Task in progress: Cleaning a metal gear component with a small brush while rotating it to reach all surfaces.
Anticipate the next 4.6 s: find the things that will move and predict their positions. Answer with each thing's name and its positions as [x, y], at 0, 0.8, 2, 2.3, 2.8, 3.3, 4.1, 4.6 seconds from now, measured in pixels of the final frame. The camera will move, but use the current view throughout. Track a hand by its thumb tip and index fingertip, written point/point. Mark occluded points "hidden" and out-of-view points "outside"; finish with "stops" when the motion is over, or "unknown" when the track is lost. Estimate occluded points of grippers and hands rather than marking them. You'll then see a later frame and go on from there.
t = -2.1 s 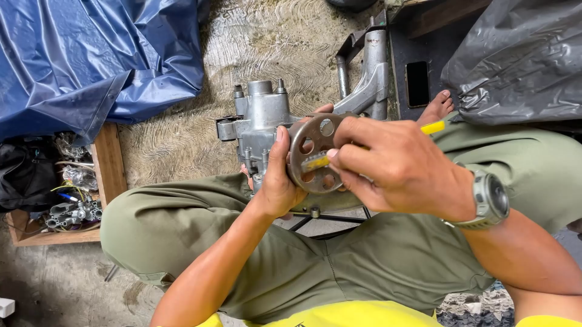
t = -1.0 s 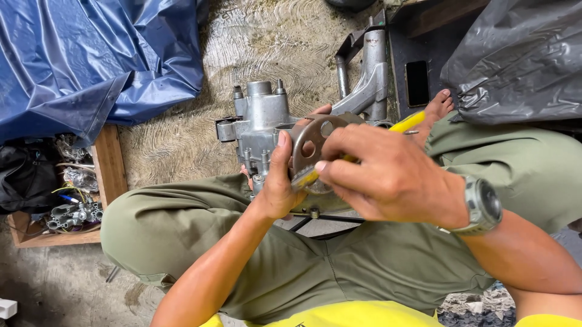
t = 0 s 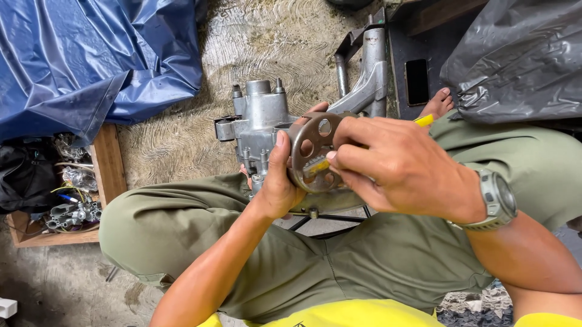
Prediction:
small yellow-handled brush: [368, 145] [359, 150] [367, 151] [364, 155] [361, 157] [369, 157] [370, 154] [380, 134]
right hand: [341, 168]/[348, 164] [330, 176]/[332, 172] [339, 172]/[346, 168] [333, 173]/[346, 172] [330, 175]/[338, 172] [337, 170]/[351, 173] [333, 169]/[344, 169] [343, 153]/[339, 148]

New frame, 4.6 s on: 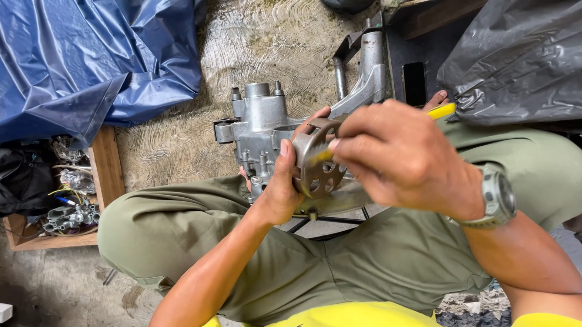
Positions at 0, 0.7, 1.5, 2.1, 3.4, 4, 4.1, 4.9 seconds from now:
small yellow-handled brush: [380, 134] [366, 137] [373, 128] [366, 146] [361, 132] [358, 133] [366, 122] [366, 159]
left hand: [285, 141]/[325, 110] [286, 140]/[326, 113] [283, 138]/[326, 109] [284, 138]/[327, 111] [291, 157]/[297, 106] [300, 161]/[301, 106] [299, 159]/[300, 105] [296, 160]/[306, 105]
right hand: [343, 154]/[339, 148] [339, 160]/[327, 157] [345, 149]/[335, 149] [331, 165]/[328, 159] [338, 153]/[335, 152] [345, 151]/[339, 150] [351, 145]/[345, 143] [337, 165]/[350, 159]

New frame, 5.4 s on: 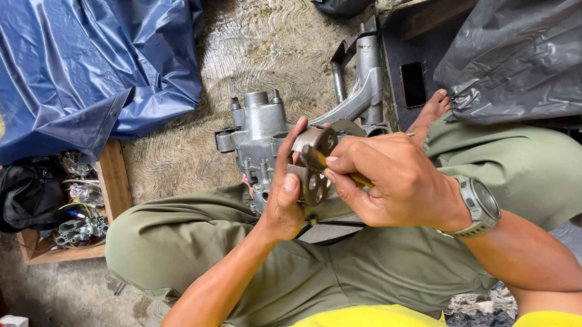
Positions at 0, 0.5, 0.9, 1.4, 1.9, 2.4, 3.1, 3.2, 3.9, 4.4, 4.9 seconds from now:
round perforated metal clutch basket: [312, 165] [307, 164] [313, 167] [307, 163] [316, 166] [315, 169] [314, 172] [314, 174] [317, 175] [315, 173] [328, 163]
small yellow-handled brush: [355, 176] [354, 193] [356, 184] [347, 195] [366, 162] [365, 122] [380, 109] [384, 108] [390, 114] [393, 109] [408, 102]
left hand: [295, 177]/[304, 120] [281, 171]/[296, 118] [292, 176]/[309, 123] [282, 167]/[296, 116] [290, 170]/[315, 116] [277, 149]/[320, 119] [274, 148]/[322, 121] [273, 150]/[325, 123] [275, 148]/[327, 123] [275, 146]/[327, 121] [289, 135]/[341, 113]
right hand: [335, 175]/[342, 171] [331, 179]/[340, 180] [334, 169]/[343, 166] [325, 179]/[334, 178] [346, 139]/[355, 135] [347, 148]/[332, 146] [355, 138]/[344, 135] [357, 139]/[346, 137] [369, 144]/[351, 147] [360, 147]/[354, 142] [379, 138]/[370, 131]

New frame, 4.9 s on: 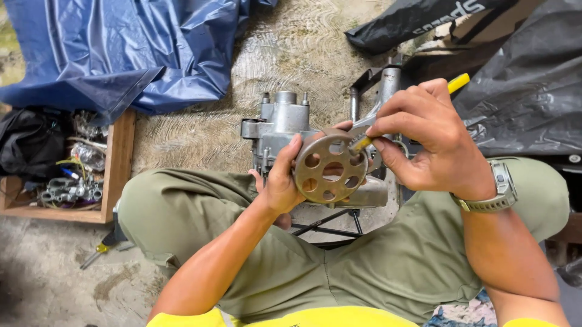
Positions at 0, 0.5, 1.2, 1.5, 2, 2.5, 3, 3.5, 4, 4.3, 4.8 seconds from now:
round perforated metal clutch basket: [331, 166] [341, 159] [316, 190] [305, 206] [291, 222] [286, 223] [283, 230] [285, 220] [289, 214] [290, 211] [288, 209]
small yellow-handled brush: [409, 114] [419, 112] [385, 154] [372, 172] [351, 185] [346, 193] [339, 199] [346, 197] [355, 192] [359, 188] [366, 183]
left hand: [299, 136]/[346, 123] [310, 128]/[357, 115] [286, 162]/[330, 151] [274, 179]/[318, 168] [257, 199]/[299, 181] [250, 204]/[294, 182] [247, 216]/[287, 186] [237, 202]/[288, 175] [235, 197]/[290, 166] [236, 193]/[290, 161] [240, 192]/[292, 162]
right hand: [381, 144]/[374, 136] [391, 139]/[390, 137] [366, 181]/[360, 174] [356, 195]/[351, 189] [336, 210]/[331, 207] [333, 216]/[326, 211] [326, 222]/[319, 220] [324, 214]/[322, 217] [331, 210]/[327, 211] [334, 208]/[329, 208] [345, 204]/[339, 203]

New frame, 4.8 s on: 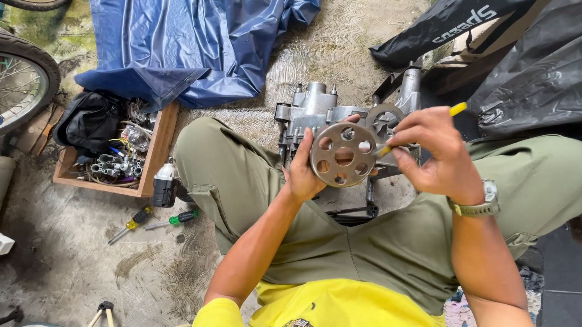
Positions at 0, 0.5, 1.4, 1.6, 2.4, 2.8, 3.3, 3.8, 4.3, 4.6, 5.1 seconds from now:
round perforated metal clutch basket: [343, 154] [344, 152] [343, 149] [340, 149] [343, 149] [335, 144] [341, 142] [340, 141] [335, 140] stops
left hand: [309, 127]/[355, 116] [310, 127]/[353, 115] [309, 124]/[354, 112] [306, 124]/[351, 111] [310, 124]/[354, 112] [303, 127]/[344, 108] [308, 123]/[348, 105] [305, 122]/[348, 103] [294, 119]/[342, 100] stops
right hand: [397, 153]/[393, 147] [398, 157]/[398, 149] [402, 153]/[399, 145] [404, 148]/[402, 140] [404, 145]/[402, 139] [404, 149]/[401, 139] [398, 147]/[396, 138] [390, 152]/[386, 143] [393, 144]/[390, 140] [394, 143]/[392, 139] [389, 140]/[389, 137]

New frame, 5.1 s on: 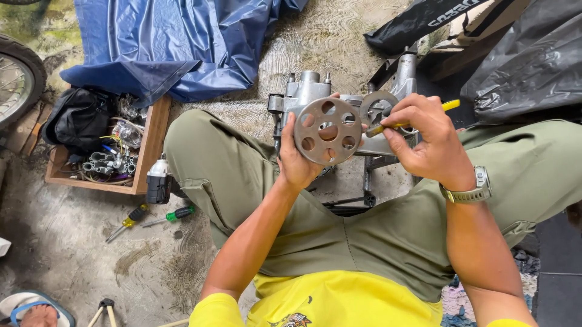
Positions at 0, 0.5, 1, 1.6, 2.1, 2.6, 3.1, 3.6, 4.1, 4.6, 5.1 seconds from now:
small yellow-handled brush: [412, 118] [402, 125] [415, 120] [416, 117] [402, 134] [399, 139] [397, 144] [391, 149] [392, 148] [391, 147] [390, 144]
left hand: [284, 109]/[334, 91] [286, 113]/[335, 89] [279, 112]/[328, 88] [277, 109]/[326, 84] [276, 109]/[320, 82] [275, 113]/[317, 82] [276, 113]/[315, 84] [278, 108]/[318, 80] [280, 115]/[322, 86] [287, 117]/[321, 85] [285, 121]/[321, 86]
right hand: [383, 129]/[383, 126] [377, 137]/[375, 134] [390, 128]/[389, 124] [389, 125]/[389, 121] [372, 142]/[372, 139] [370, 144]/[366, 141] [364, 145]/[365, 150] [360, 151]/[361, 153] stops

